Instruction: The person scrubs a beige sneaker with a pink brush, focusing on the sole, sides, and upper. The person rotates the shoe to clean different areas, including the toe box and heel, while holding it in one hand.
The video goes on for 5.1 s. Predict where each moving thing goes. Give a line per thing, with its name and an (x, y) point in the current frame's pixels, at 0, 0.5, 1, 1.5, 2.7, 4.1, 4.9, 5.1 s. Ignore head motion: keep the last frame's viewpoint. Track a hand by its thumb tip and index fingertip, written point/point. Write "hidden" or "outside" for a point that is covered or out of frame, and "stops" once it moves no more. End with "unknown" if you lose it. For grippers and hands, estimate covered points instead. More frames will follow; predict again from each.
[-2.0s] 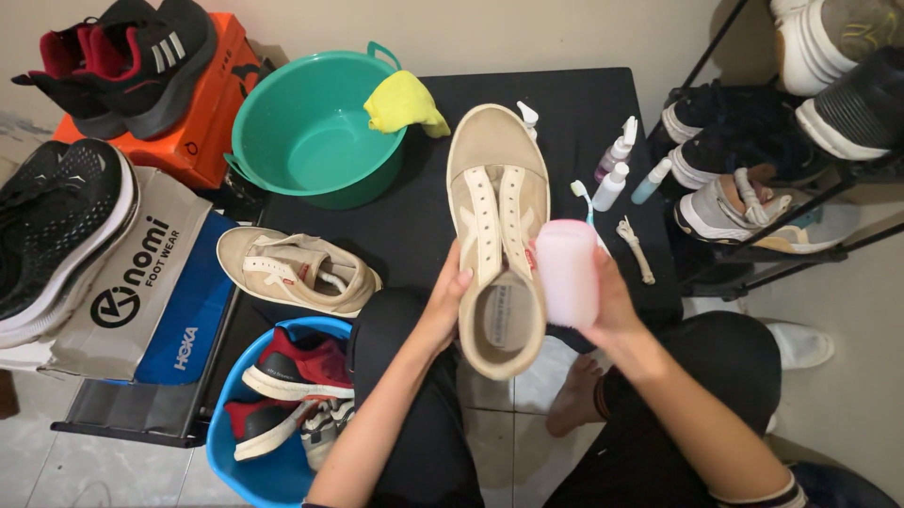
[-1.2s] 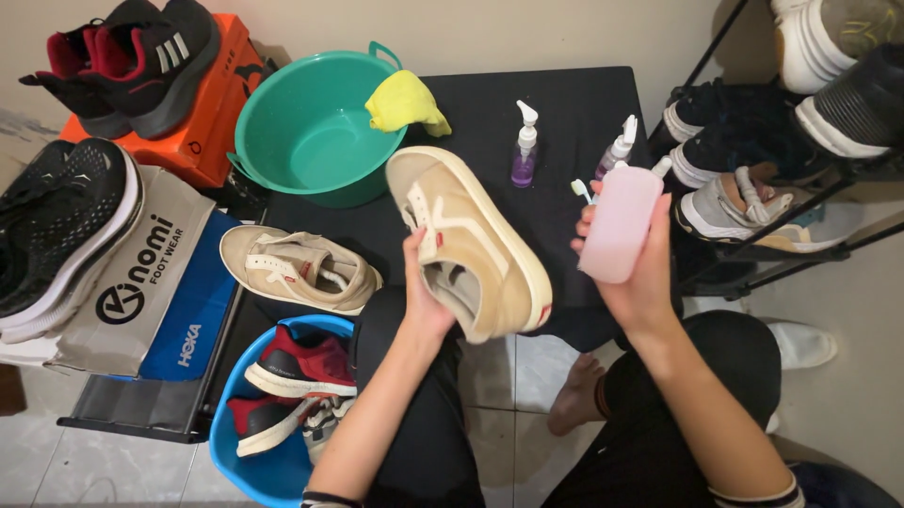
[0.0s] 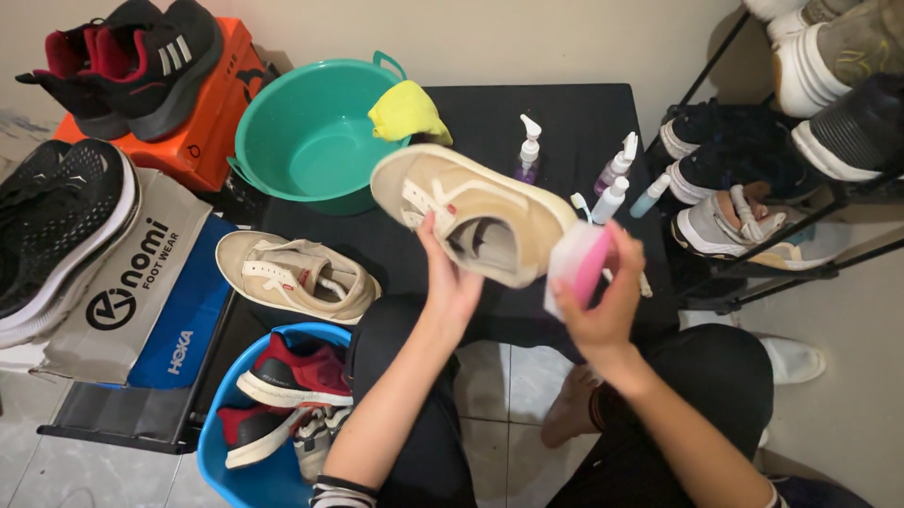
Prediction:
beige sneaker: (472, 212) (471, 217) (477, 213) (481, 213) (482, 220) (462, 227) stops
pink scrub brush: (579, 270) (604, 245) (628, 235) (611, 250) (581, 284) (603, 234) (580, 274) (594, 249)
left hand: (422, 202)/(463, 193) (423, 207)/(461, 197) (422, 205)/(465, 191) (429, 205)/(459, 195) (437, 192)/(462, 186) (389, 207)/(442, 180) (396, 209)/(447, 186) (398, 201)/(451, 186)
right hand: (552, 287)/(616, 223) (599, 237)/(645, 192) (639, 217)/(652, 196) (643, 218)/(592, 199) (591, 311)/(564, 252) (585, 254)/(627, 205) (554, 308)/(605, 252) (568, 276)/(615, 219)

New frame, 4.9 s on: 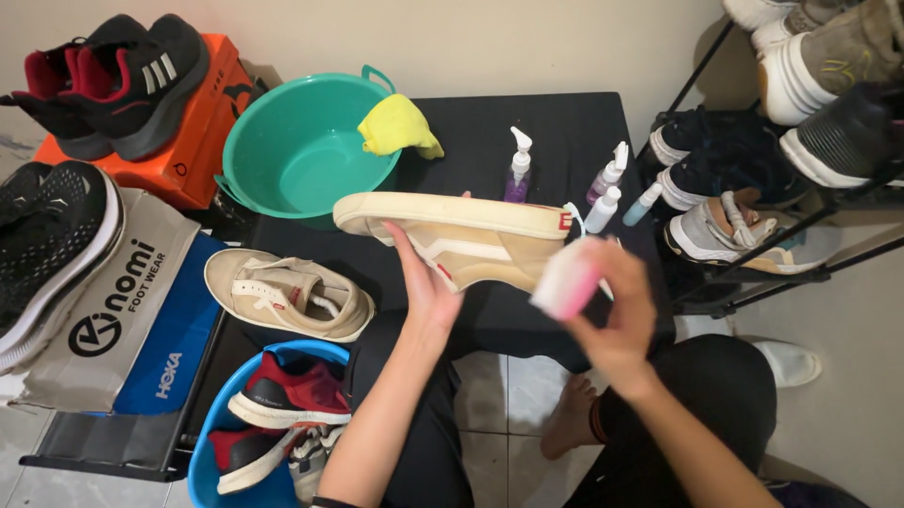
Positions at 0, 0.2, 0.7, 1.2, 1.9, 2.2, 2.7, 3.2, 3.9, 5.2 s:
beige sneaker: (459, 237) (458, 238) (449, 244) (439, 245) (444, 244) (446, 242) (478, 250) (484, 255) (500, 244) (496, 240)
pink scrub brush: (569, 279) (582, 255) (521, 291) (580, 262) (575, 266) (580, 259) (616, 252) (579, 297) (569, 288) (568, 281)
left hand: (385, 220)/(436, 196) (387, 211)/(440, 196) (420, 227)/(439, 213) (398, 237)/(427, 202) (397, 227)/(431, 210) (398, 216)/(436, 201) (418, 219)/(465, 199) (458, 204)/(443, 201) (487, 242)/(470, 218) (494, 265)/(467, 237)
right hand: (544, 314)/(593, 257) (557, 282)/(601, 225) (499, 310)/(522, 270) (557, 283)/(604, 234) (557, 286)/(596, 231) (560, 284)/(597, 228) (642, 212)/(581, 219) (602, 243)/(552, 241) (592, 254)/(549, 246) (600, 255)/(556, 233)

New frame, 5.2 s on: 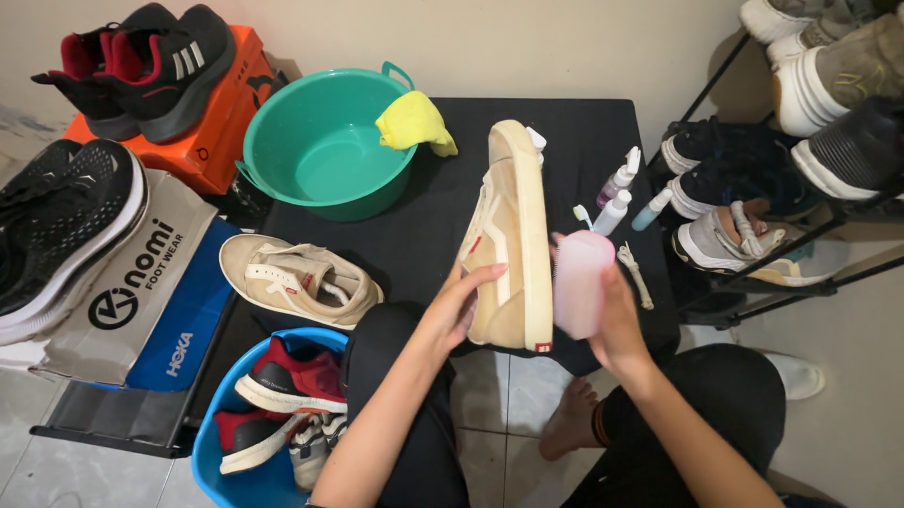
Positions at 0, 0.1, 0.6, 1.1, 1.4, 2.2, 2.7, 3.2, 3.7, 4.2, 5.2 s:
beige sneaker: (511, 240) (505, 239) (535, 249) (530, 249) (530, 252) (531, 253) (535, 249) (532, 253) (543, 270) (538, 268) (521, 250)
pink scrub brush: (582, 284) (602, 278) (607, 255) (580, 288) (580, 320) (557, 316) (554, 347) (580, 327) (652, 242) (633, 215) (529, 349)
left hand: (509, 264)/(482, 236) (506, 269)/(473, 233) (534, 296)/(507, 238) (522, 291)/(498, 236) (520, 283)/(503, 237) (518, 294)/(502, 245) (522, 296)/(507, 247) (519, 291)/(508, 247) (524, 310)/(522, 268) (521, 300)/(518, 267) (509, 308)/(486, 242)
right hand: (616, 258)/(571, 236) (610, 289)/(606, 239) (582, 271)/(621, 226) (555, 310)/(588, 272) (570, 360)/(581, 316) (550, 342)/(567, 298) (546, 361)/(562, 321) (558, 358)/(581, 308) (639, 270)/(687, 216) (624, 218)/(663, 185) (516, 363)/(520, 336)

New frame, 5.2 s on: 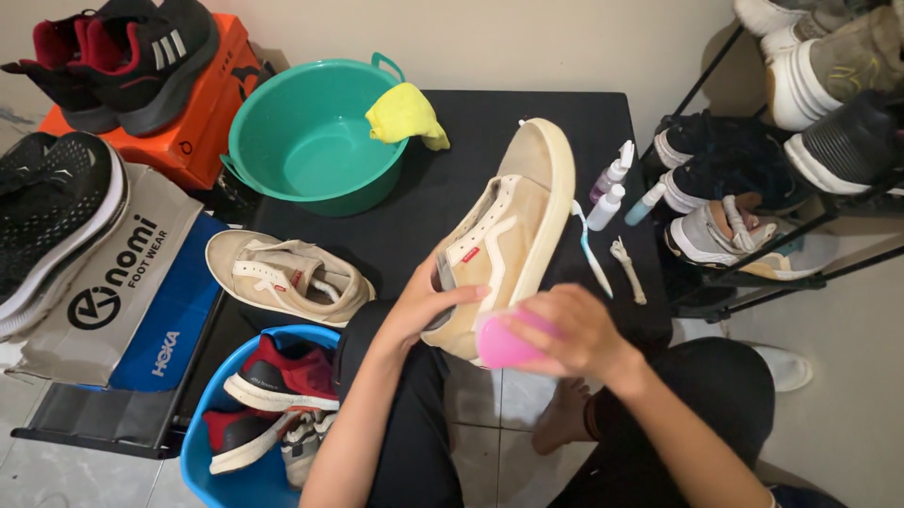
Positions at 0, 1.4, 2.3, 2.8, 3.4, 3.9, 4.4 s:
beige sneaker: (506, 240) (520, 264) (507, 265) (513, 272) stops
pink scrub brush: (514, 339) (606, 261) (596, 257) (586, 274) (597, 247) (579, 280) (551, 310)
left hand: (494, 298)/(471, 232) (494, 322)/(489, 255) (487, 309)/(482, 261) (488, 312)/(490, 270) (496, 310)/(494, 268) (495, 317)/(484, 254) (497, 325)/(487, 257)
right hand: (501, 354)/(505, 326) (575, 276)/(623, 239) (569, 272)/(616, 231) (561, 303)/(603, 257) (579, 275)/(619, 228) (557, 301)/(593, 264) (536, 332)/(563, 306)

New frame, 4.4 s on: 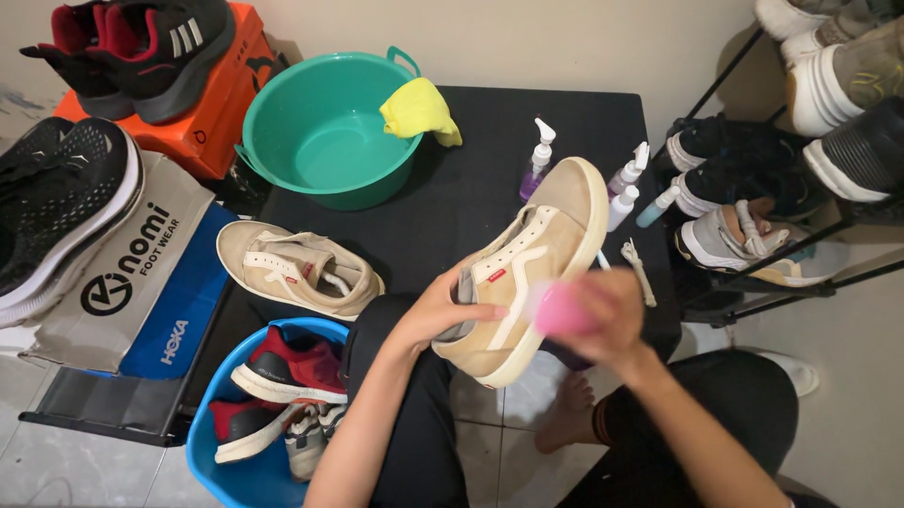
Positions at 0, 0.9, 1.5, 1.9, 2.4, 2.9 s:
beige sneaker: (525, 271) (523, 260) (527, 271) (550, 261) (548, 253) (529, 220)
pink scrub brush: (561, 309) (635, 263) (603, 277) (606, 284) (620, 289) (554, 293)
left hand: (507, 323)/(497, 254) (501, 300)/(497, 255) (534, 295)/(505, 236) (570, 317)/(524, 225) (569, 308)/(538, 205) (551, 272)/(535, 196)
right hand: (544, 331)/(573, 305) (696, 260)/(611, 239) (651, 251)/(580, 245) (658, 271)/(594, 246) (667, 296)/(598, 261) (547, 316)/(565, 276)

